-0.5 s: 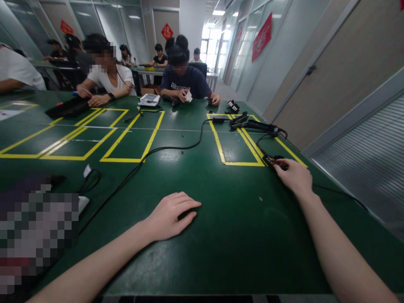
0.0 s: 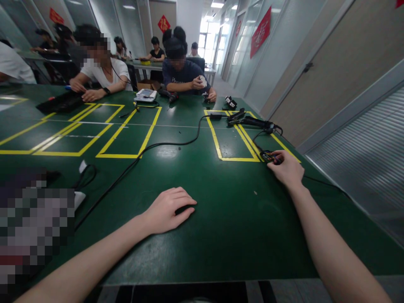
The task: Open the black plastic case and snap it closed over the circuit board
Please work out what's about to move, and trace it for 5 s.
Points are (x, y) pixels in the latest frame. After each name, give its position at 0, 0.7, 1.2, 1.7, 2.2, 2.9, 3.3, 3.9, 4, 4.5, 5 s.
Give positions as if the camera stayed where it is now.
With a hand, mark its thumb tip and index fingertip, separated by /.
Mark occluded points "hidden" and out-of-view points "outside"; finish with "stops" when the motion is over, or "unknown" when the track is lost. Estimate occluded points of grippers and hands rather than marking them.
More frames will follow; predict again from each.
green circuit board with power cord: (273, 157) (275, 159) (285, 157) (269, 159) (206, 203) (200, 208) (198, 206) (197, 200) (197, 200) (198, 192) (201, 201)
black plastic case base: hidden hidden (269, 161) (262, 161) (206, 214) (199, 211) stops
black plastic case lid: hidden hidden hidden hidden (205, 193) (198, 192) (196, 190) (195, 186) (196, 186) (197, 180) (198, 181)
left hand: (194, 209)/(198, 207) (194, 209)/(198, 209) (193, 209)/(197, 209) (194, 209)/(197, 209) (195, 208)/(200, 197) (198, 230)/(201, 192) (190, 203)/(192, 195) (189, 197)/(187, 192) (189, 196)/(188, 191) (183, 189)/(184, 192) (182, 197)/(183, 200)
right hand: (268, 163)/(269, 156) (268, 160)/(270, 158) (278, 159)/(280, 154) (262, 163)/(266, 160) (207, 212)/(199, 201) (199, 214)/(193, 203) (201, 211)/(196, 196) (198, 203)/(192, 192) (199, 202)/(192, 190) (207, 190)/(202, 184) (211, 196)/(212, 199)

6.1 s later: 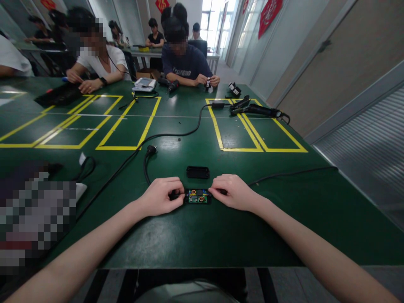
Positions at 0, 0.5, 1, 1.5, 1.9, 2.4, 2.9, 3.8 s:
black plastic case lid: (198, 173) (198, 173) (198, 178) (198, 179) (198, 179) (198, 188) stops
left hand: (182, 195)/(180, 199) (182, 194)/(185, 188) (184, 191)/(193, 183) (183, 190)/(192, 176) (182, 191)/(191, 176) (183, 194)/(193, 188) (190, 201)/(191, 195) (194, 192)/(191, 196)
right hand: (208, 189)/(217, 198) (210, 191)/(211, 188) (209, 181)/(205, 184) (209, 182)/(202, 173) (210, 180)/(203, 175) (209, 188)/(203, 185) (206, 201)/(199, 191) (205, 186)/(219, 192)

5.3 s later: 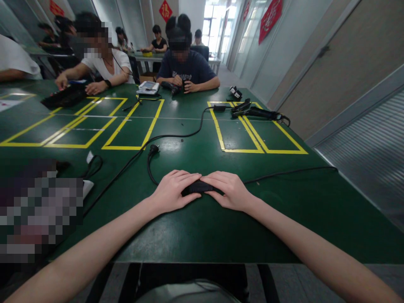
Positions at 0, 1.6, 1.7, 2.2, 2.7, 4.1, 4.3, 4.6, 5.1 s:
green circuit board with power cord: hidden hidden hidden hidden hidden (297, 151) (291, 150) (243, 155) (202, 200)
black plastic case base: (198, 190) (280, 136) (282, 136) (306, 143) (290, 153) (286, 156) (279, 155) (235, 163) (204, 222)
black plastic case lid: (198, 185) (278, 133) (282, 133) (306, 139) (290, 150) hidden hidden hidden (200, 187)
left hand: (201, 196)/(201, 176) (193, 189)/(199, 183) (193, 189)/(199, 184) (193, 190)/(198, 186) (193, 190)/(197, 188) (193, 191)/(196, 192) (193, 191)/(196, 192) (193, 191)/(197, 191) (202, 218)/(200, 194)
right hand: (205, 190)/(198, 182) (283, 133)/(280, 137) (285, 135)/(283, 138) (300, 139)/(304, 144) (286, 153)/(293, 153) (295, 151)/(298, 152) (285, 154)/(290, 152) (239, 162)/(241, 156) (206, 207)/(198, 198)

